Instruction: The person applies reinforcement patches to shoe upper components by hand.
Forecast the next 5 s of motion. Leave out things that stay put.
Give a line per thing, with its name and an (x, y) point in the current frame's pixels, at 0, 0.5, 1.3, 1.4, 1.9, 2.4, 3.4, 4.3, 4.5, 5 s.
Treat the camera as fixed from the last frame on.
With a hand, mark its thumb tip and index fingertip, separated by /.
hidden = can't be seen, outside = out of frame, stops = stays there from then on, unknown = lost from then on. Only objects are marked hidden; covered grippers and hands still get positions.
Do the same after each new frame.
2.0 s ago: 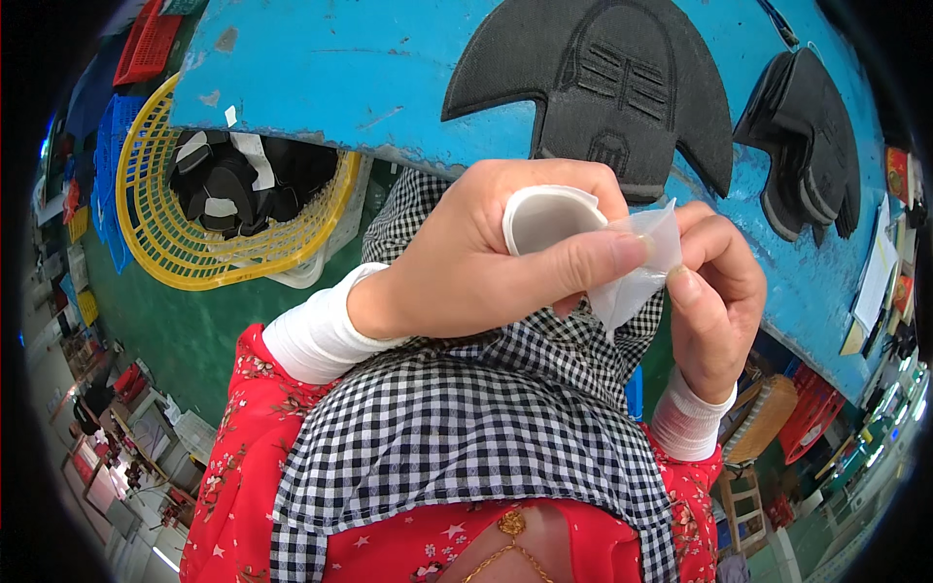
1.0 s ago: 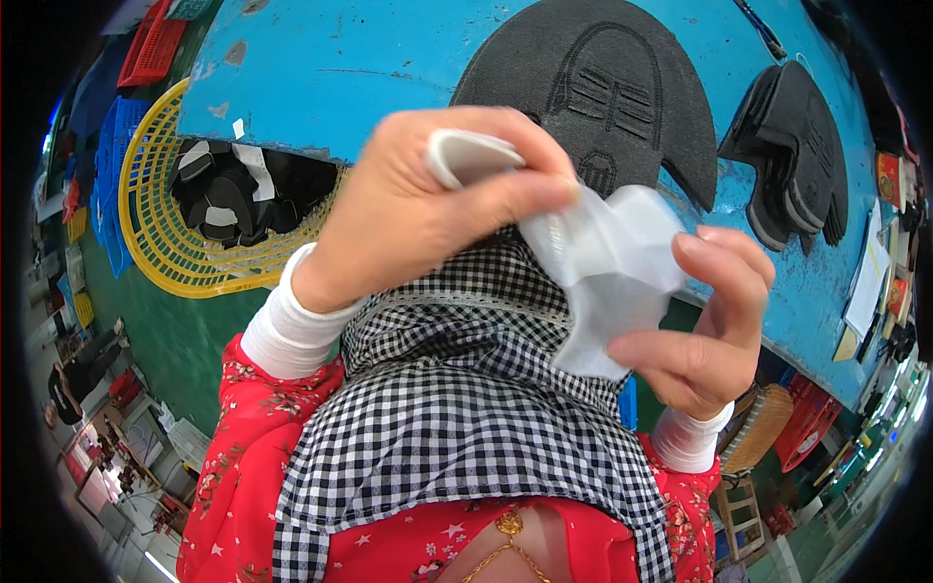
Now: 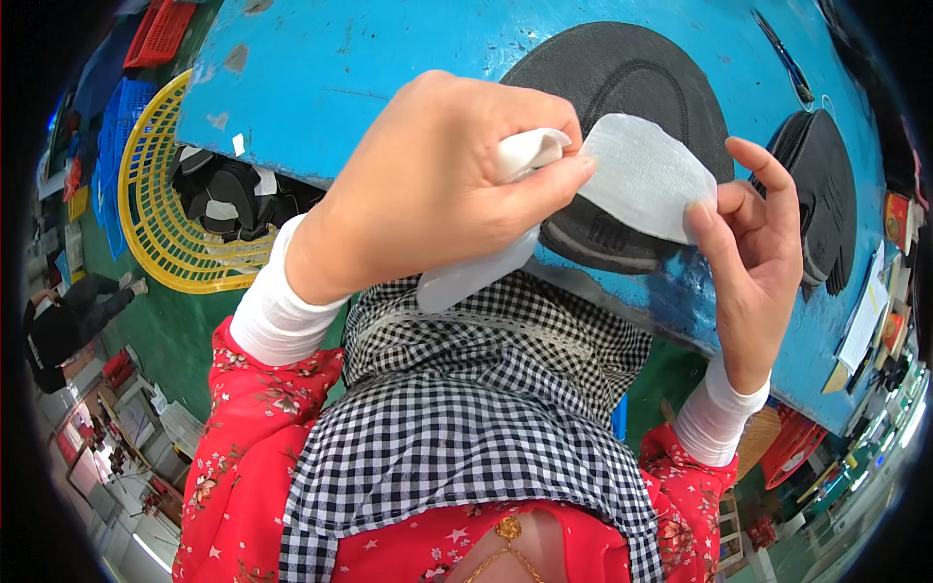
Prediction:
stack of white patches: (528, 152) (569, 146) (480, 146) (481, 142) (460, 142) (466, 139) (501, 266) (542, 350) (535, 359) (550, 370)
white reinforcement patch: (646, 178) (644, 153) (631, 149) (637, 153) (637, 153) (637, 153) hidden hidden hidden hidden
white reinforcement patch: (474, 273) (485, 258) (462, 231) (464, 229) (454, 223) (453, 225) (607, 331) (570, 271) (569, 272) (558, 266)
black shoe upper: (827, 192) (827, 192) (827, 192) (827, 192) (827, 192) (866, 229) (627, 139) stops
left hand: (573, 164)/(544, 166) (580, 144)/(553, 140) (509, 142)/(535, 77) (516, 140)/(539, 76) (511, 138)/(522, 77) (514, 136)/(521, 73) (561, 327)/(581, 258) (586, 394)/(568, 367) (578, 360)/(583, 358) (559, 340)/(564, 339)
right hand: (688, 212)/(724, 146) (683, 184)/(716, 134) (562, 242)/(638, 129) (612, 250)/(691, 159) (834, 243)/(847, 234) (868, 286)/(888, 272) (622, 342)/(665, 248) (611, 367)/(617, 353) (615, 365)/(619, 354) (611, 345)/(616, 333)

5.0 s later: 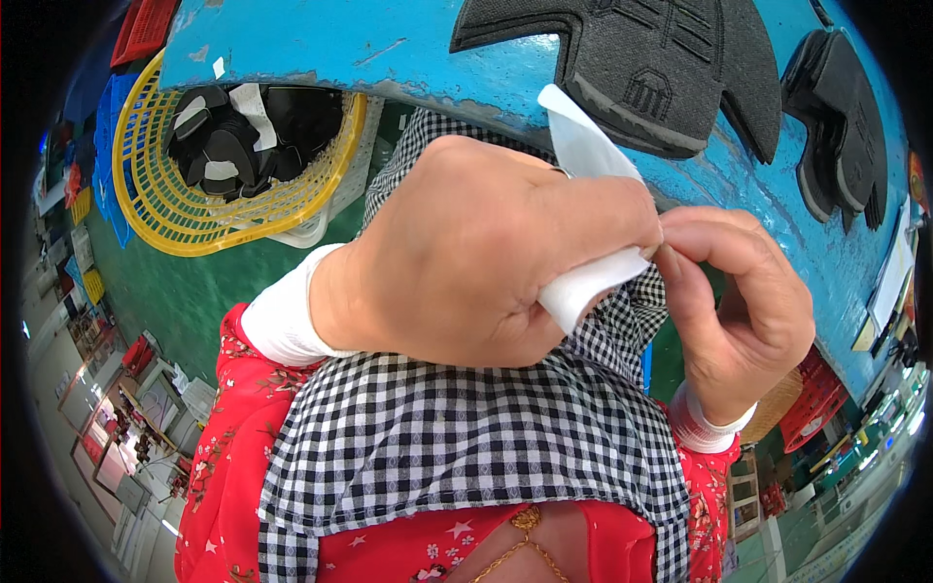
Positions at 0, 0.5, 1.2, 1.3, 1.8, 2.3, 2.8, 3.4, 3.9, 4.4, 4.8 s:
stack of white patches: (590, 284) (570, 237) (578, 219) (590, 217) (391, 126) (551, 195) (522, 52) (596, 7) (503, 16) (508, 11) (486, 5)
white reinforcement patch: (595, 153) (577, 128) (672, 173) (662, 175) (489, 179) (666, 177) (687, 102) (689, 37) (677, 13) (677, 27) (677, 27)
left hand: (601, 247)/(608, 243) (625, 246)/(627, 248) (651, 288)/(638, 244) (662, 325)/(643, 256) (454, 185)/(408, 182) (627, 284)/(633, 241) (604, 86)/(570, 88) (619, 11)/outside (527, 2)/outside (538, 1)/outside outside
right hand: (665, 254)/(671, 235) (664, 255)/(672, 234) (667, 250)/(690, 224) (647, 249)/(670, 230) (733, 282)/(744, 275) (629, 306)/(671, 156) (746, 161)/(757, 133) (739, 93)/(772, 65) (558, 156)/(626, 22) (652, 159)/(731, 69) (884, 177)/(898, 175)

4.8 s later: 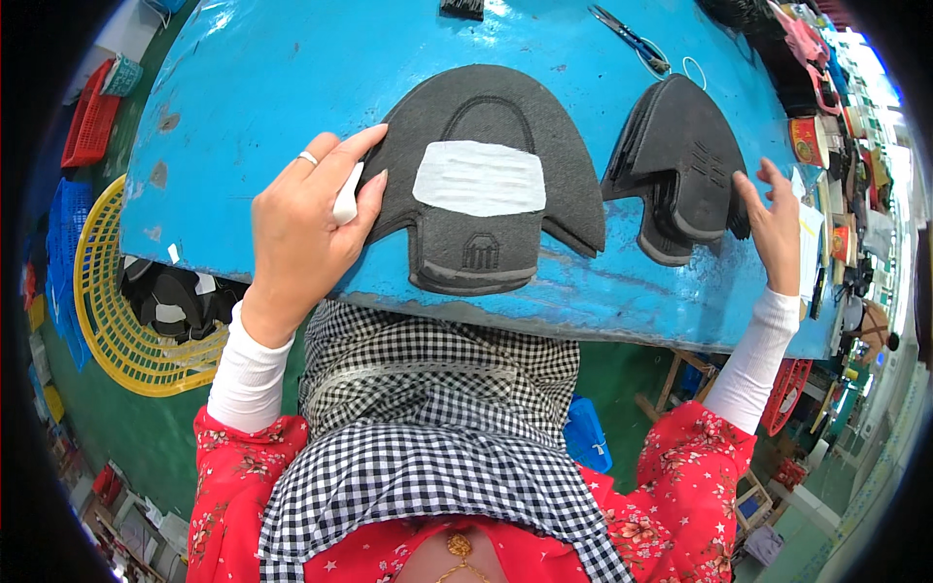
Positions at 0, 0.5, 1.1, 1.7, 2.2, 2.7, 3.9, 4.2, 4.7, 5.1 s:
stack of white patches: (347, 195) (344, 191) (264, 298) (435, 310) (432, 330) (456, 364) (425, 316) (448, 340) (227, 258) (434, 282)
white reinforcement patch: hidden hidden hidden hidden (497, 309) (483, 305) (484, 346) (487, 377) (576, 380) (533, 258)
black shoe upper: (692, 156) (736, 147) (492, 165) stops
left hand: (375, 179)/(385, 131) (375, 169)/(383, 122) (239, 262)/(301, 183) (495, 349)/(503, 221) (478, 359)/(472, 349) (481, 357)/(481, 357) (482, 347)/(463, 350) (486, 365)/(465, 371) (285, 206)/(283, 220) (473, 315)/(439, 261)
right hand: (749, 173)/(766, 160) (795, 206)/(806, 198) (608, 151)/(637, 115) (459, 326)/(459, 314) (525, 323)/(528, 312) (526, 335)/(523, 322) (538, 362)/(534, 338) (525, 383)/(532, 349) (654, 376)/(668, 354) (583, 235)/(603, 231)

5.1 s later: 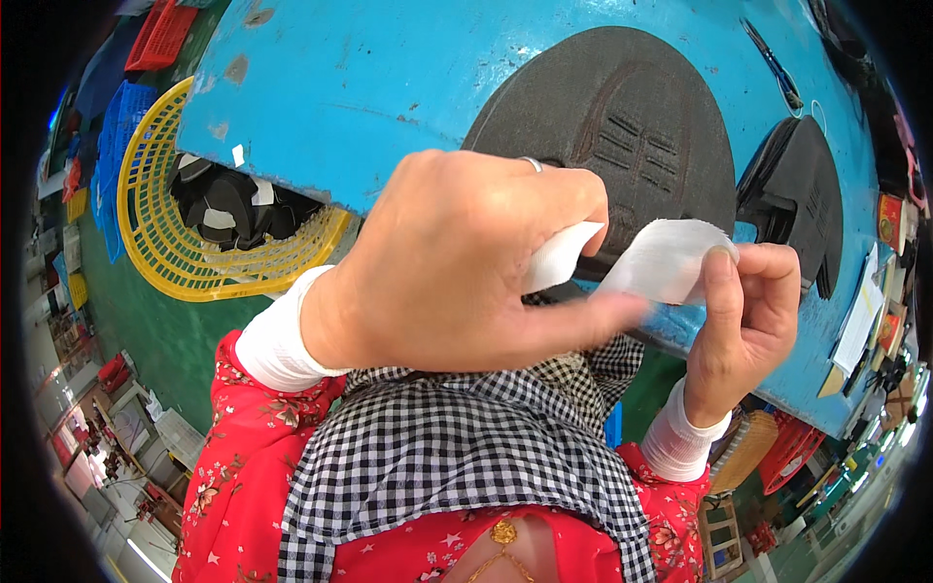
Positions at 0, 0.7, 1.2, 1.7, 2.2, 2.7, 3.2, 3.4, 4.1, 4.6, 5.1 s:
stack of white patches: (560, 257) (584, 129) (493, 137) (500, 133) (479, 125) (470, 114) (304, 134) (323, 159) (494, 260) (541, 343) (557, 369)
white reinforcement patch: (668, 262) (650, 155) (632, 152) (645, 154) (645, 154) (645, 154) hidden hidden hidden hidden hidden
white reinforcement patch: hidden hidden hidden hidden hidden hidden (418, 184) (434, 246) (656, 289) (621, 299) (611, 305)
black shoe upper: (805, 197) (805, 197) (805, 197) (805, 197) (805, 197) (818, 202) (668, 152) (641, 144) (626, 168) stops
left hand: (591, 304)/(574, 236) (578, 121)/(567, 119) (524, 132)/(547, 65) (540, 139)/(547, 72) (518, 117)/(540, 61) (525, 112)/(533, 53) (369, 93)/(346, 24) (369, 141)/(391, 67) (564, 307)/(586, 219) (583, 360)/(589, 351) (585, 355)/(594, 351)
right hand: (714, 254)/(733, 256) (690, 181)/(723, 173) (592, 259)/(643, 157) (630, 257)/(704, 177) (826, 234)/(835, 223) (840, 238)/(852, 239) (741, 190)/(757, 150) (720, 171)/(738, 133) (660, 315)/(693, 271) (627, 352)/(652, 339) (619, 348)/(631, 337)

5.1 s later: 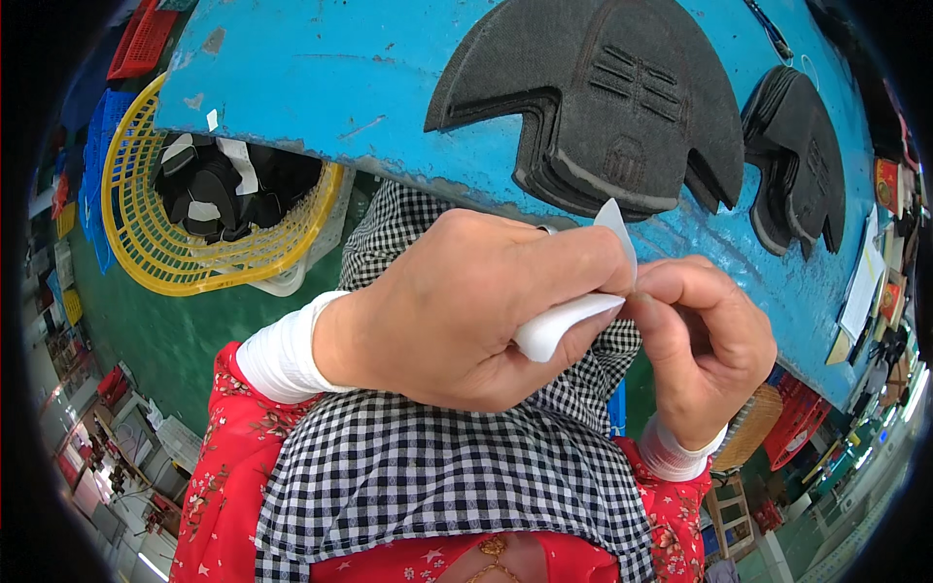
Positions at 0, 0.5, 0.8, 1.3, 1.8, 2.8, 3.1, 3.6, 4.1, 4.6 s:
stack of white patches: (561, 322) (555, 319) (553, 319) (550, 275) (541, 298) (486, 268) (291, 91) (504, 209) (512, 223) (391, 124)
white reinforcement patch: (617, 245) (618, 249) (616, 242) (633, 239) (637, 283) (618, 322) (501, 138) (616, 310) (597, 298) (534, 168)
left hand: (591, 305)/(602, 297) (582, 307)/(589, 305) (575, 307)/(585, 304) (602, 312)/(582, 301) (594, 325)/(579, 313) (580, 274)/(571, 237) (432, 45)/(404, 42) (601, 227)/(587, 188) (584, 228)/(583, 208) (511, 125)/(506, 103)
right hand: (629, 296)/(643, 281) (627, 306)/(635, 291) (625, 299)/(632, 282) (622, 311)/(627, 289) (662, 270)/(662, 267) (584, 338)/(590, 285) (573, 354)/(569, 346) (570, 341)/(589, 249) (590, 309)/(598, 293) (604, 327)/(615, 313)

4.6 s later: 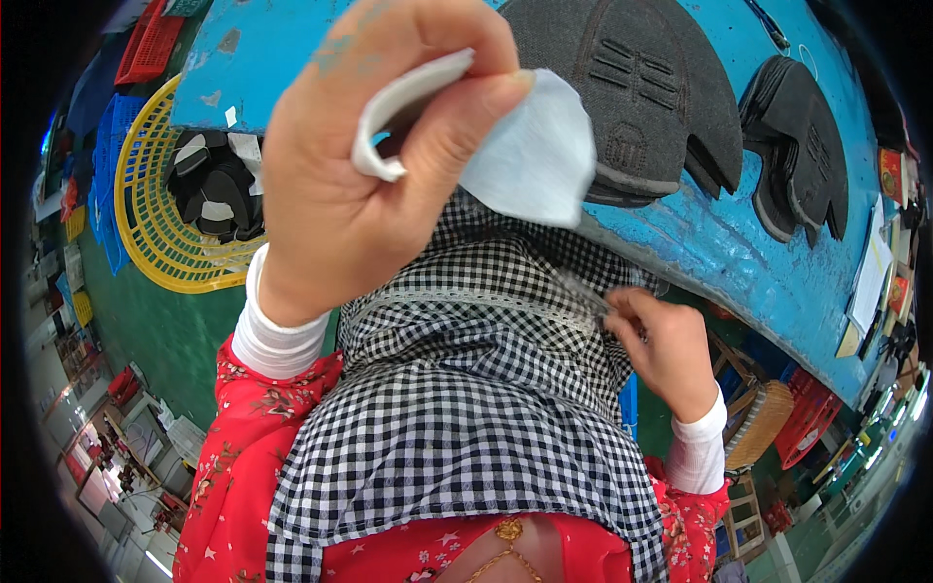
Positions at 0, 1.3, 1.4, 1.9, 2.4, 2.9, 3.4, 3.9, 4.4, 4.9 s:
stack of white patches: (401, 114) (577, 85) (584, 89) (487, 83) (490, 76) (474, 75) (476, 73) (297, 101) (559, 169) (576, 210)
white reinforcement patch: (532, 150) (646, 89) (646, 90) (624, 84) (629, 84) (629, 84) (629, 84) hidden hidden hidden
black shoe upper: (808, 144) (808, 144) (808, 144) (808, 144) (808, 144) (808, 144) (830, 160) (653, 75) (629, 79) (629, 79)
left hand: (510, 112)/(504, 93) (585, 74)/(589, 25) (586, 81)/(593, 31) (501, 76)/(516, 8) (516, 71)/(517, 20) (503, 66)/(513, 14) (507, 66)/(516, 8) (329, 61)/outside (608, 173)/(643, 118) (617, 209)/(657, 140)
right hand: (612, 317)/(622, 303) (686, 115)/(723, 73) (682, 116)/(722, 73) (570, 196)/(630, 77) (621, 184)/(690, 92) (829, 184)/(834, 171) (867, 214)/(873, 213) (742, 82)/(745, 52) (570, 231)/(587, 192) (628, 230)/(635, 215)

